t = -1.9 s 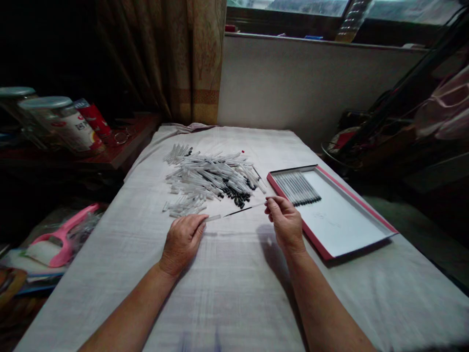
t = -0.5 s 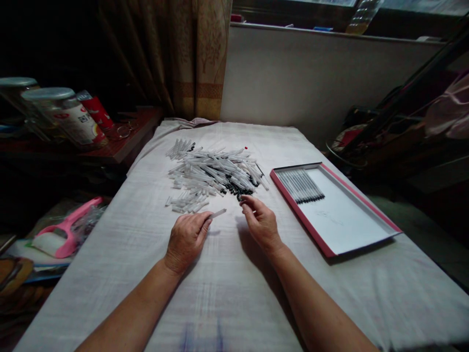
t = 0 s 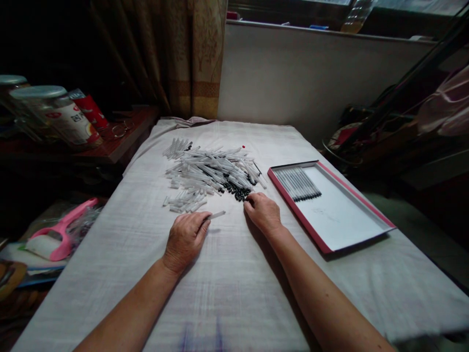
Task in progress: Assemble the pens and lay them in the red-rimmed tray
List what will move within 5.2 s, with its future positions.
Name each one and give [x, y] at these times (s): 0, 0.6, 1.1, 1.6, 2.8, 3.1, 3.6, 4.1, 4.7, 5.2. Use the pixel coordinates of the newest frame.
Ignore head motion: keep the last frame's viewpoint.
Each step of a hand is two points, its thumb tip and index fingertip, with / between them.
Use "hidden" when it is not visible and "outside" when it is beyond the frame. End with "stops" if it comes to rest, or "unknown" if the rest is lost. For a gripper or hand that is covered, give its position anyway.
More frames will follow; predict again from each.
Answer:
translucent pen barrel: [213, 216] [215, 219] [219, 221] [220, 223] [221, 223] [221, 223] [221, 224] [221, 224] [208, 216] [186, 215]
black pen end plug: [247, 198] [245, 212] [236, 219] [233, 220] [235, 222] [235, 221] [234, 223] [234, 224] [211, 233] [188, 242]
left hand: [208, 222]/[211, 216] [210, 224]/[214, 217] [214, 228]/[218, 220] [214, 228]/[219, 221] [215, 229]/[220, 222] [215, 229]/[220, 222] [215, 228]/[220, 223] [212, 227]/[222, 223] [202, 210]/[204, 212] [187, 202]/[193, 210]
right hand: [246, 202]/[246, 201] [245, 214]/[245, 212] [235, 222]/[233, 220] [235, 222]/[231, 222] [236, 226]/[234, 222] [237, 226]/[235, 222] [236, 226]/[234, 226] [234, 221]/[239, 236] [227, 221]/[229, 236] [224, 188]/[223, 186]

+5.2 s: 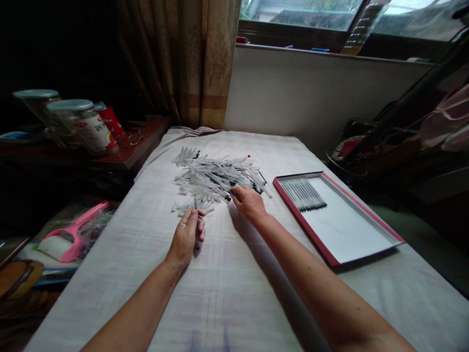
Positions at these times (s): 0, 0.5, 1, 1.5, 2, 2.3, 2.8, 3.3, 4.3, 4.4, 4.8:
translucent pen barrel: [196, 220] [202, 215] [227, 231] [229, 233] [231, 239] [232, 235] [249, 218] [337, 200] [318, 192] stops
black pen end plug: [198, 247] hidden hidden hidden hidden hidden [224, 231] [342, 219] hidden hidden hidden
clear pen cap: hidden hidden [248, 225] [242, 232] [238, 240] [238, 235] [267, 208] [329, 186] [312, 183] [311, 183] hidden
left hand: [198, 208]/[202, 216] [210, 217]/[213, 211] [224, 237]/[230, 227] [225, 243]/[230, 233] [228, 246]/[231, 242] [229, 242]/[231, 237] [227, 237]/[230, 223] [224, 233]/[227, 222] [224, 232]/[228, 224] [224, 232]/[228, 224] [221, 227]/[225, 222]
right hand: [231, 196]/[230, 193] [228, 194]/[228, 195] [250, 226]/[247, 227] [246, 234]/[239, 231] [244, 240]/[236, 239] [242, 235]/[238, 235] [262, 211]/[260, 213] [328, 190]/[329, 189] [322, 193]/[319, 194] [321, 193]/[318, 193] [303, 177]/[301, 176]

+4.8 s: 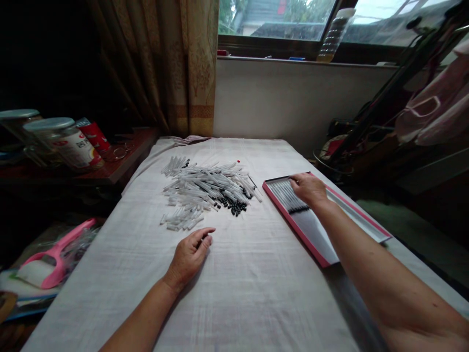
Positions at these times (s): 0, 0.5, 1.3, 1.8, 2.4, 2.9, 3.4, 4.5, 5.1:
translucent pen barrel: hidden hidden [216, 234] [207, 235] [204, 233] stops
thin ink refill: hidden hidden hidden hidden [220, 215] [234, 216] [233, 223] hidden hidden
left hand: [209, 237]/[214, 231] [208, 236]/[212, 244] [209, 242]/[213, 232] [206, 241]/[209, 233] [204, 238]/[207, 230] [202, 236]/[206, 228] [199, 235]/[204, 227] [207, 239]/[211, 229] [202, 236]/[205, 228]
right hand: [290, 180]/[289, 179] [251, 192]/[251, 193] [226, 233]/[227, 233] [223, 220]/[220, 221] [229, 212]/[228, 213] [256, 215]/[255, 216] [257, 219]/[256, 219] [219, 235]/[218, 222] [234, 212]/[234, 212]

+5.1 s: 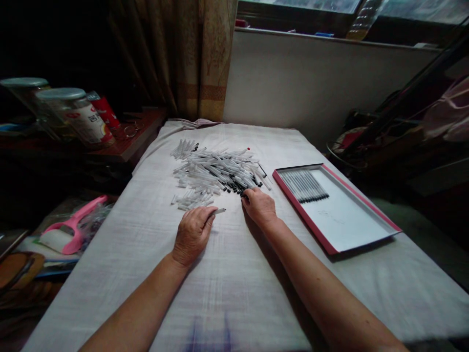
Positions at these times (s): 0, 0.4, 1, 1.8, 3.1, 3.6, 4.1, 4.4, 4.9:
translucent pen barrel: [215, 212] [218, 214] [224, 219] [229, 221] [229, 222] [229, 223] [230, 223] [225, 210] [207, 212]
black pen end plug: [243, 196] [246, 204] [245, 216] [238, 219] [239, 222] [239, 222] [238, 223] [243, 215] hidden
left hand: [214, 217]/[217, 210] [216, 219]/[219, 212] [221, 224]/[227, 217] [223, 227]/[230, 218] [225, 227]/[229, 220] [225, 228]/[230, 220] [225, 227]/[229, 221] [222, 222]/[224, 215] [205, 205]/[205, 205]
right hand: [243, 197]/[243, 197] [244, 206]/[243, 206] [247, 217]/[243, 211] [238, 221]/[236, 221] [240, 225]/[237, 225] [239, 227]/[237, 224] [240, 225]/[238, 229] [245, 216]/[242, 221] [225, 227]/[224, 233]

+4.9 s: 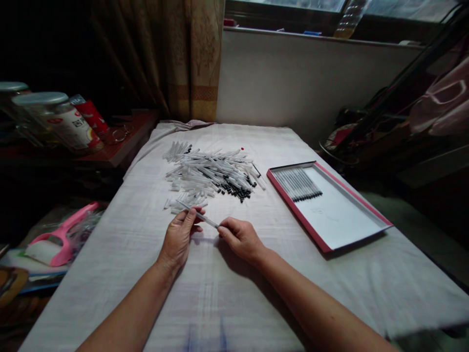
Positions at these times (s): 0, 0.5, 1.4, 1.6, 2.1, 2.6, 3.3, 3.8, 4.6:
translucent pen barrel: [200, 216] [185, 214] [216, 227] [218, 228] [223, 233] [224, 234] [231, 220] [332, 186] [317, 182]
black pen end plug: hidden hidden hidden hidden hidden hidden [213, 232] [339, 206] hidden
clear pen cap: hidden [201, 205] [238, 230] [239, 226] [233, 233] [232, 233] [246, 211] [324, 172] [312, 172]
left hand: [197, 209]/[199, 210] [191, 207]/[193, 204] [216, 232]/[220, 224] [216, 233]/[219, 225] [221, 238]/[224, 231] [222, 239]/[226, 232] [223, 231]/[226, 223] [211, 217]/[206, 231] [209, 217]/[210, 212]
right hand: [219, 230]/[218, 237] [208, 204]/[204, 204] [242, 229]/[238, 223] [244, 226]/[239, 225] [237, 232]/[231, 232] [237, 232]/[230, 235] [237, 217]/[237, 216] [324, 175]/[324, 173] [319, 185]/[316, 182]

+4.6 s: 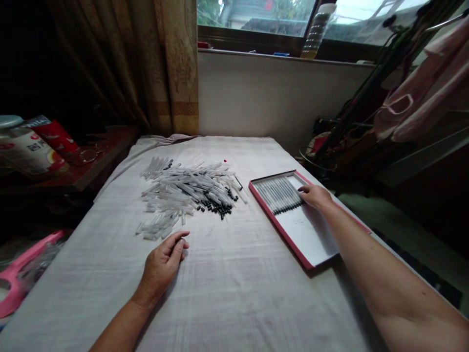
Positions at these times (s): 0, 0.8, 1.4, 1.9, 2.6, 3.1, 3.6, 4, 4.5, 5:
translucent pen barrel: hidden [224, 190] [222, 206] [197, 249] [180, 242] stops
left hand: [183, 242]/[187, 235] [180, 239]/[184, 234] [181, 241]/[187, 237] [193, 256]/[199, 244] [176, 246]/[180, 240] stops
right hand: [300, 195]/[298, 192] [233, 196]/[231, 195] [228, 210]/[227, 211] [207, 250]/[203, 248] [198, 223]/[197, 219] [198, 217]/[199, 218] [200, 216]/[199, 217] [209, 209]/[208, 209] stops

